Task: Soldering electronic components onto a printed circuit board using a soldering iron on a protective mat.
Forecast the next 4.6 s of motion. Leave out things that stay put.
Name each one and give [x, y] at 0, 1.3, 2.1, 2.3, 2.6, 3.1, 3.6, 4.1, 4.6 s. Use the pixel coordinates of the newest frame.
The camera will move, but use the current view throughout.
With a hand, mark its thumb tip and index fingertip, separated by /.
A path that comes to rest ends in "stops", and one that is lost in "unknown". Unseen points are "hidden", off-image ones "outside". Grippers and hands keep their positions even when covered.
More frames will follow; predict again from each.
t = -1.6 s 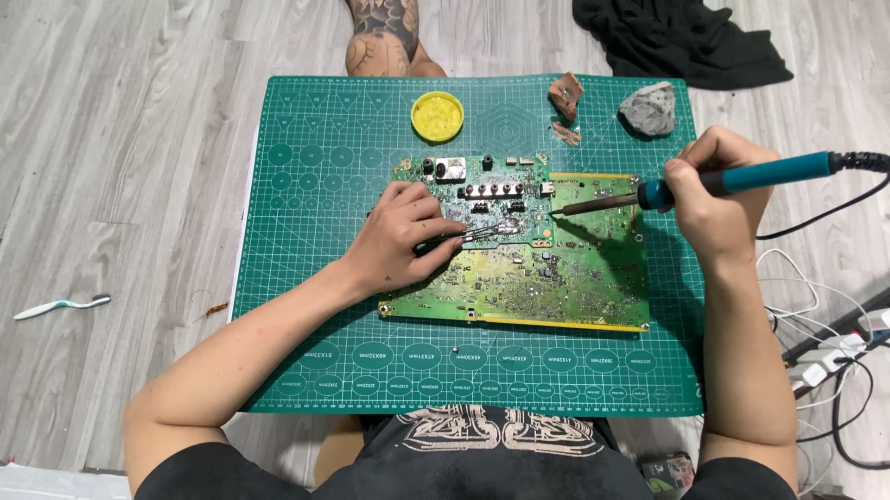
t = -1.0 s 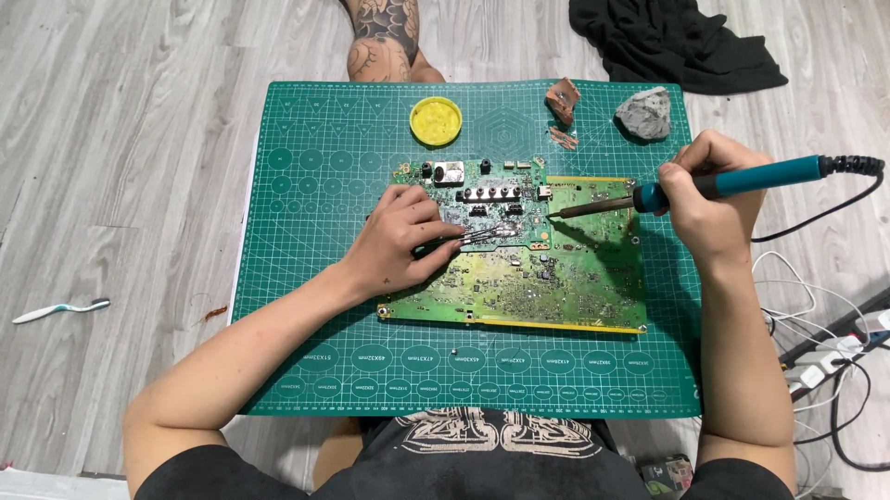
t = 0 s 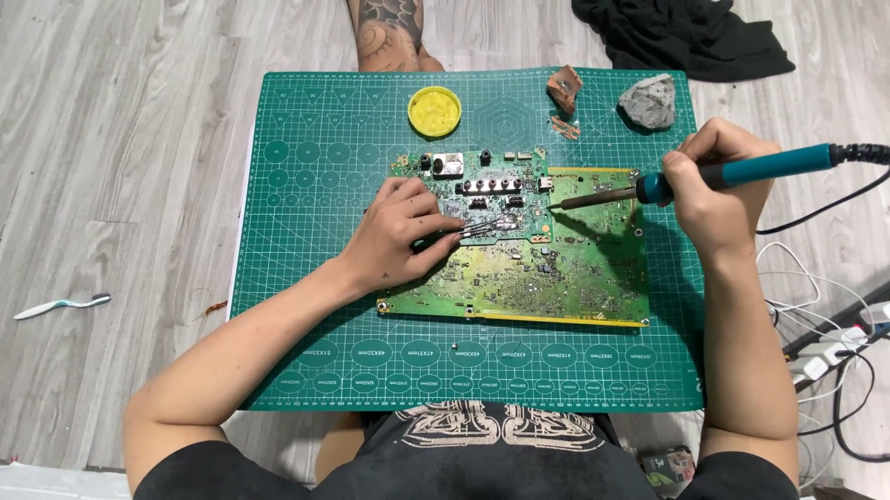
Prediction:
teal soldering iron: [706, 178] [698, 179] stops
right hand: [670, 158]/[680, 173] [660, 157]/[674, 173] [661, 157]/[674, 173] [662, 156]/[674, 173] [659, 158]/[673, 174] [654, 159]/[666, 174] [650, 161]/[662, 176] [654, 160]/[666, 175] [654, 155]/[669, 175]

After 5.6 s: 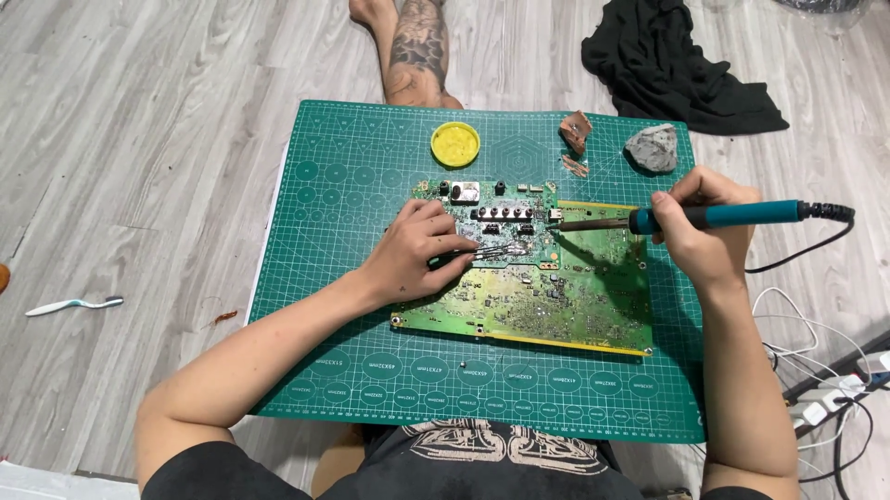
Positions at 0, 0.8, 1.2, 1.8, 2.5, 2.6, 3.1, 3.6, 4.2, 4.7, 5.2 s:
teal soldering iron: [691, 218] [692, 221] [691, 225] [684, 227] [681, 228] [680, 229] [670, 238] [663, 241] stops
right hand: [656, 198]/[669, 215] [656, 202]/[670, 217] [654, 204]/[668, 220] [645, 208]/[660, 220] [640, 210]/[657, 223] [639, 210]/[653, 222] [628, 223]/[649, 237] [623, 232]/[637, 239] [622, 234]/[637, 241] stops

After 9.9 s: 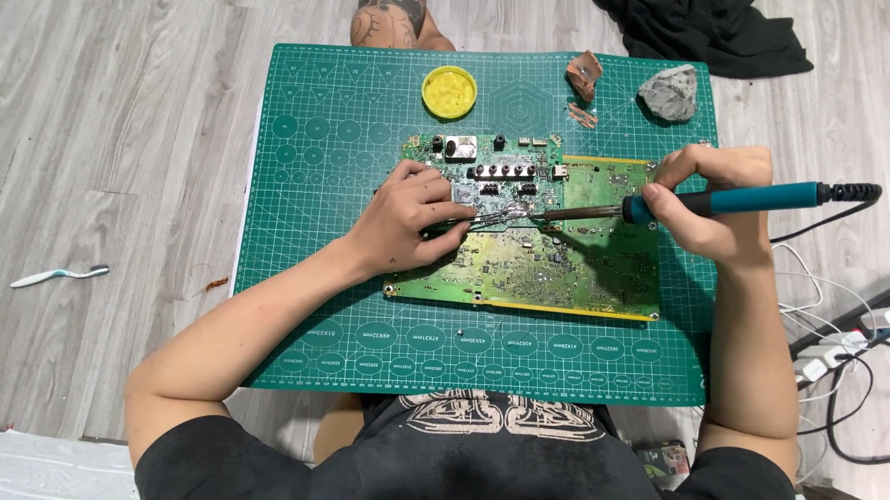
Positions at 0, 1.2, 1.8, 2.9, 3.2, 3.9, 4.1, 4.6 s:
right hand: [650, 196]/[661, 200] [633, 201]/[653, 208] [648, 187]/[665, 194] [647, 183]/[661, 191] [649, 180]/[661, 188] [647, 175]/[662, 185] [635, 182]/[651, 190] [640, 181]/[656, 189]

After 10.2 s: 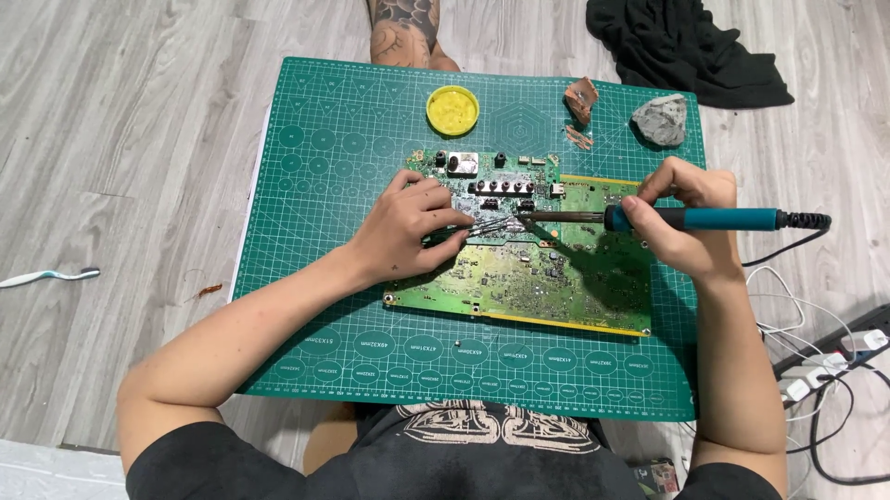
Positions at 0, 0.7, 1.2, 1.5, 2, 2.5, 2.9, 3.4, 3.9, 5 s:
metal tweezers: [469, 226] [469, 226] [469, 222] [470, 214] [461, 204] [460, 211] stops
left hand: [462, 232]/[466, 226] [462, 232]/[467, 226] [462, 229]/[467, 221] [465, 219]/[470, 211] [455, 201]/[460, 201] [457, 209]/[453, 214] [464, 216]/[459, 216] stops

